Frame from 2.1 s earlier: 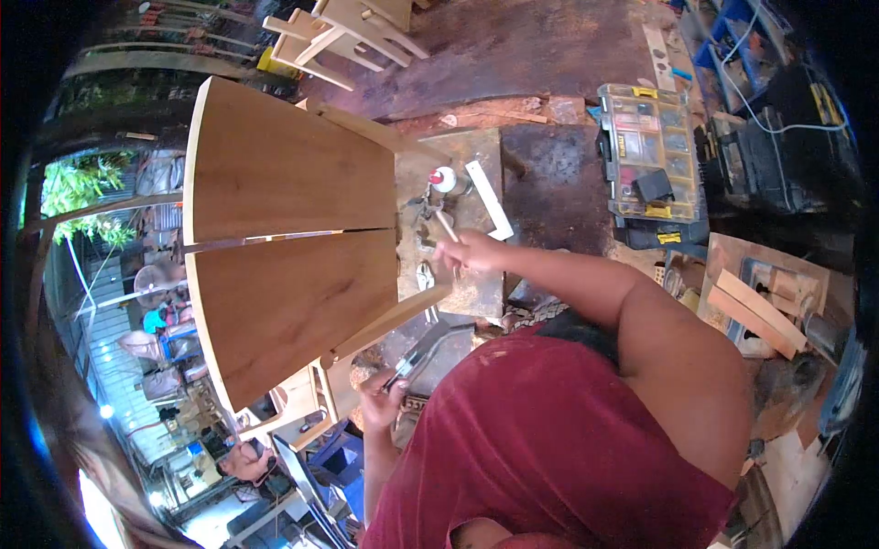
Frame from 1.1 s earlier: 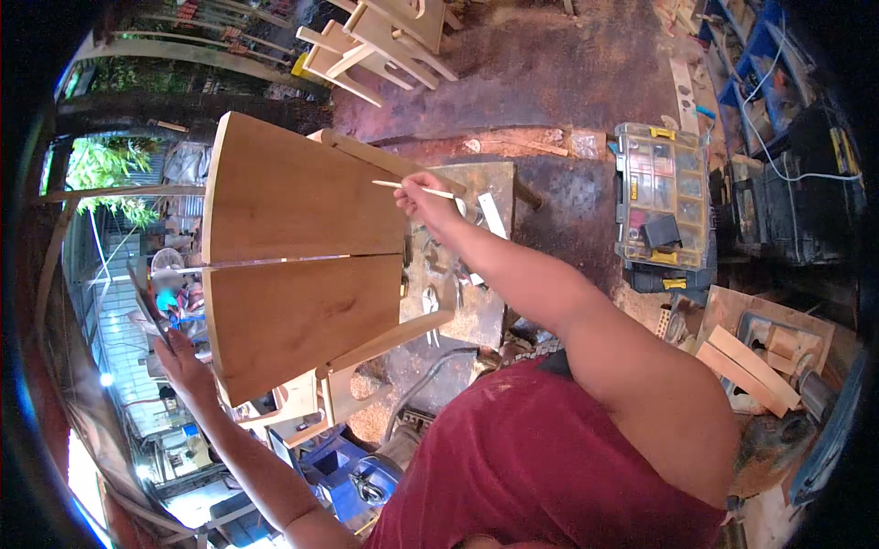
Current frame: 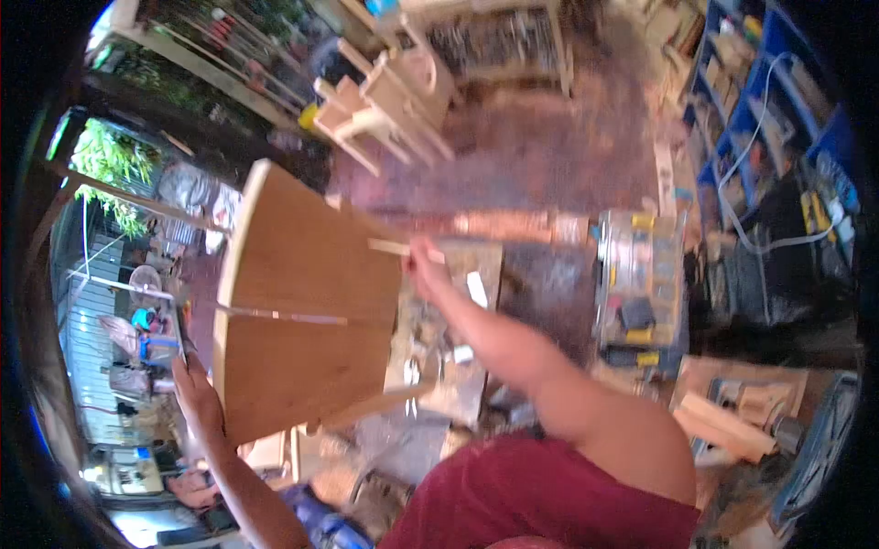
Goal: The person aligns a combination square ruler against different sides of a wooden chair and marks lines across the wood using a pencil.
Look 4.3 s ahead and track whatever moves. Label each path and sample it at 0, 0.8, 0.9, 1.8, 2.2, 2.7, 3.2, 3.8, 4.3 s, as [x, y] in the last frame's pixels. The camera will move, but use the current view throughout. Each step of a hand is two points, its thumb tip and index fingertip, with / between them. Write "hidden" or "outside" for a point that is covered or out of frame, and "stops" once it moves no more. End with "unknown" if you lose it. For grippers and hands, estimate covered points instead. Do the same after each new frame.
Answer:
light wooden pencil: [404, 250] [424, 273] [421, 272] [397, 242] [383, 287] [270, 189] [210, 183] [362, 228] [390, 264]
right hand: [412, 240]/[408, 241] [448, 271]/[441, 267] [444, 272]/[437, 269] [418, 247]/[413, 242] [408, 284]/[402, 277] [312, 229]/[295, 193] [250, 223]/[231, 184] [379, 258]/[375, 234] [409, 279]/[403, 269]

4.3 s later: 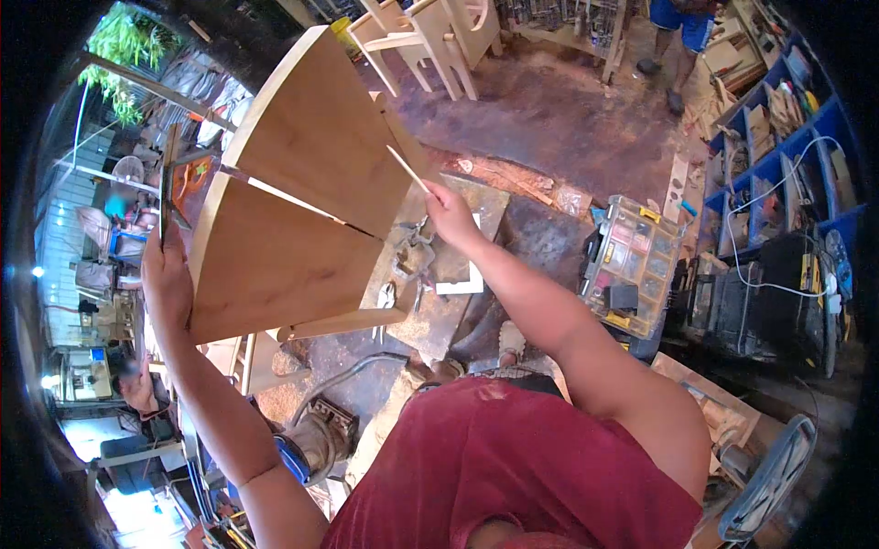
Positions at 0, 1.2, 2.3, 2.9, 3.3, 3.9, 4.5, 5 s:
combination square with orange head and steel ruler: [170, 192] [80, 257] [358, 356] [374, 360] [392, 388] [352, 415] [300, 422] [302, 394]
light wooden pencil: [411, 173] [480, 299] hidden [417, 339] [428, 364] [392, 394] [298, 446] [296, 428]
left hand: [171, 222]/[175, 229] [99, 311]/[112, 313] [343, 369]/[351, 373] [324, 399]/[333, 405] [351, 447]/[362, 450] [305, 454]/[312, 451] [216, 449]/[239, 446] [227, 435]/[243, 407]
right hand: [427, 194]/[422, 182] [488, 309]/[480, 301] [366, 365]/[374, 351] [401, 346]/[407, 349] [408, 389]/[418, 378] [371, 422]/[378, 400] [286, 463]/[297, 448] [283, 450]/[279, 424]

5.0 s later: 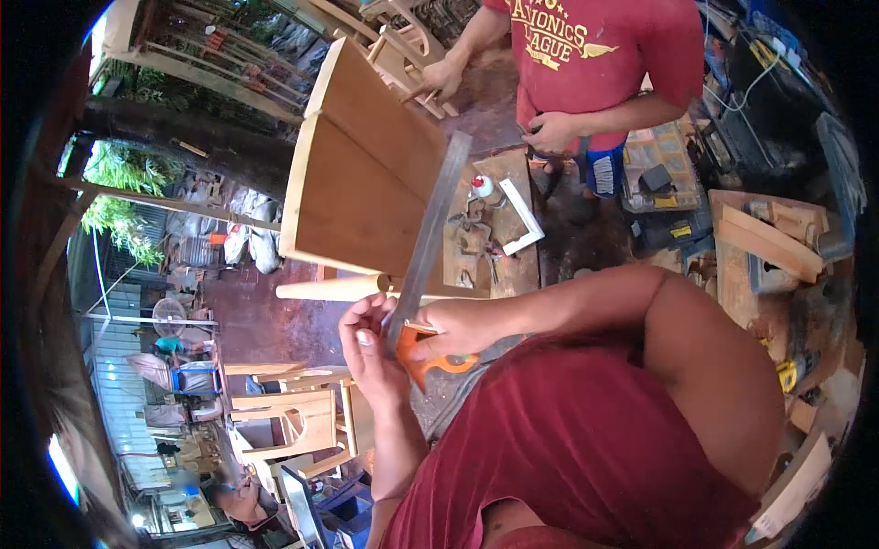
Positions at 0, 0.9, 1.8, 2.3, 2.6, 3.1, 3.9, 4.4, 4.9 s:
combination square with orange head and steel ruler: [423, 261] [343, 91] [336, 113] [343, 114] [342, 161] [318, 196] [311, 188] [312, 177] [340, 168]
light wooden pencil: [423, 328] [462, 220] [425, 179] [464, 155] [515, 139] [500, 149] [485, 143] [482, 132] [371, 151]
left hand: [344, 337]/[360, 306] [304, 75]/[294, 81] [315, 85]/[302, 86] [304, 90]/[296, 92] [291, 175]/[288, 165] [268, 219]/[261, 204] [261, 211]/[256, 198] [264, 205]/[260, 187] [303, 181]/[301, 174]
right hand: [414, 358]/[402, 341] [428, 199]/[420, 223] [400, 154]/[404, 162] [447, 146]/[448, 159] [489, 136]/[496, 151] [471, 147]/[477, 160] [452, 139]/[463, 158] [448, 129]/[455, 145] [363, 169]/[364, 164]

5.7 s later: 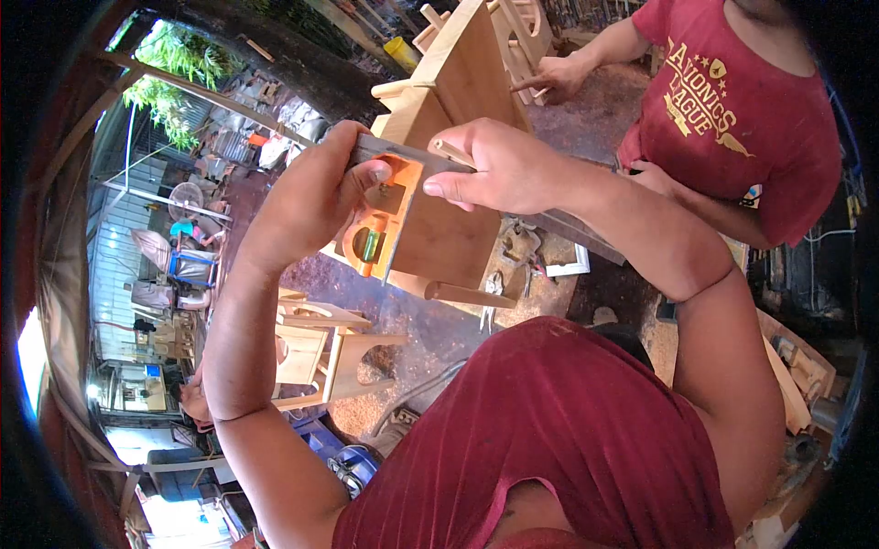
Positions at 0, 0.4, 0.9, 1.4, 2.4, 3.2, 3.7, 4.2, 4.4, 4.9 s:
combination square with orange head and steel ruler: [442, 172] [444, 169] [457, 157] [476, 144] [472, 139] [473, 127] [462, 67] [470, 78] stops
light wooden pencil: [457, 155] [457, 151] [463, 133] [490, 123] [480, 115] [480, 101] [576, 160] [546, 239] [540, 249] [537, 272]
left hand: [386, 161]/[368, 154] [384, 159]/[366, 148] [399, 141]/[386, 134] [414, 127]/[395, 120] [408, 118]/[393, 113] [411, 104]/[394, 98] [435, 29]/[416, 11] [443, 32]/[425, 18] stops
right hand: [430, 189]/[459, 184] [432, 187]/[457, 184] [439, 167]/[468, 170] [461, 147]/[472, 163] [454, 145]/[470, 156] [453, 127]/[469, 142] [571, 156]/[573, 169] [540, 236]/[543, 241] [535, 249]/[537, 253] [534, 276]/[530, 281]

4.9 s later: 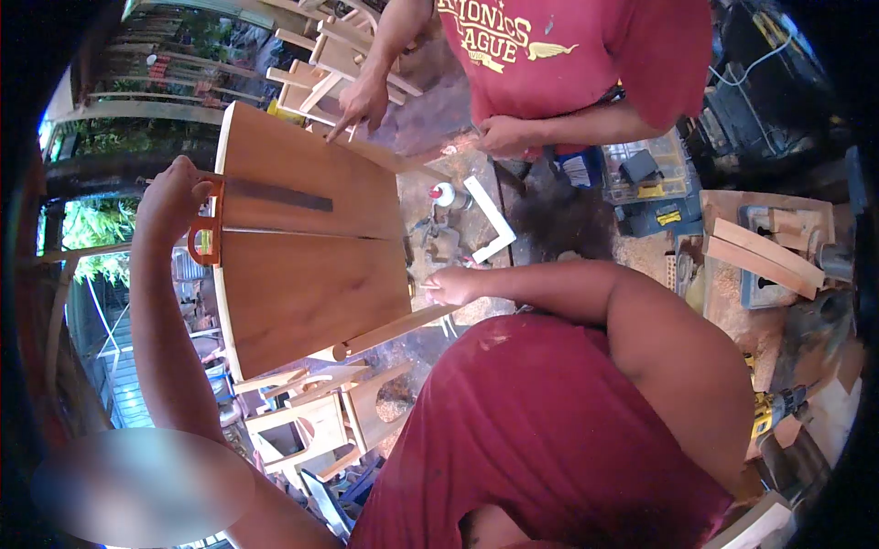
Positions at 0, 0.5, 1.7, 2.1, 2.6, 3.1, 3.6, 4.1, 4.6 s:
combination square with orange head and steel ruler: [247, 191] [247, 191] [258, 120] [260, 120] [249, 132] [274, 194] [269, 194] [256, 127] [258, 117]
light wooden pencil: [433, 285] [434, 283] [459, 250] [460, 243] [424, 193] [336, 177] [311, 177] [363, 179] [344, 183]
left hand: [202, 183]/[189, 177] [203, 184]/[188, 176] [215, 103]/[206, 98] [218, 103]/[209, 100] [196, 129]/[187, 125] [223, 204]/[213, 194] [223, 205]/[206, 183] [212, 114]/[203, 102] [218, 103]/[206, 97]
right hand: [429, 292]/[432, 295] [427, 288]/[432, 292] [449, 252]/[456, 261] [455, 247]/[452, 256] [406, 192]/[405, 197] [310, 196]/[335, 197] [290, 195]/[310, 200] [343, 158]/[341, 147] [328, 159]/[328, 144]

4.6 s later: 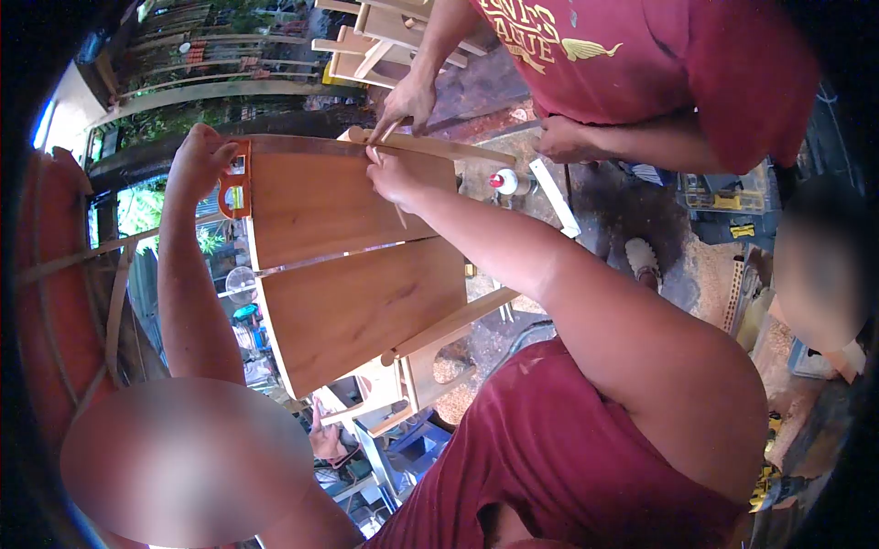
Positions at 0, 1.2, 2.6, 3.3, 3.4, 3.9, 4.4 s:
combination square with orange head and steel ruler: [280, 145] [279, 145] [260, 331] [293, 351] [290, 352] [307, 366] [398, 357]
light wooden pencil: [390, 188] [395, 193] [391, 274] [396, 339] [387, 347] [416, 345] [400, 289]
left hand: [231, 143]/[217, 137] [232, 140]/[219, 137] [226, 351]/[215, 341] [268, 360]/[258, 346] [269, 357]/[257, 345] [280, 377]/[268, 364] [397, 379]/[402, 369]
right hand: [370, 166]/[370, 146] [372, 173]/[372, 148] [375, 296]/[392, 294] [378, 357]/[400, 347] [371, 364]/[393, 354] [397, 364]/[420, 348] [406, 323]/[420, 311]

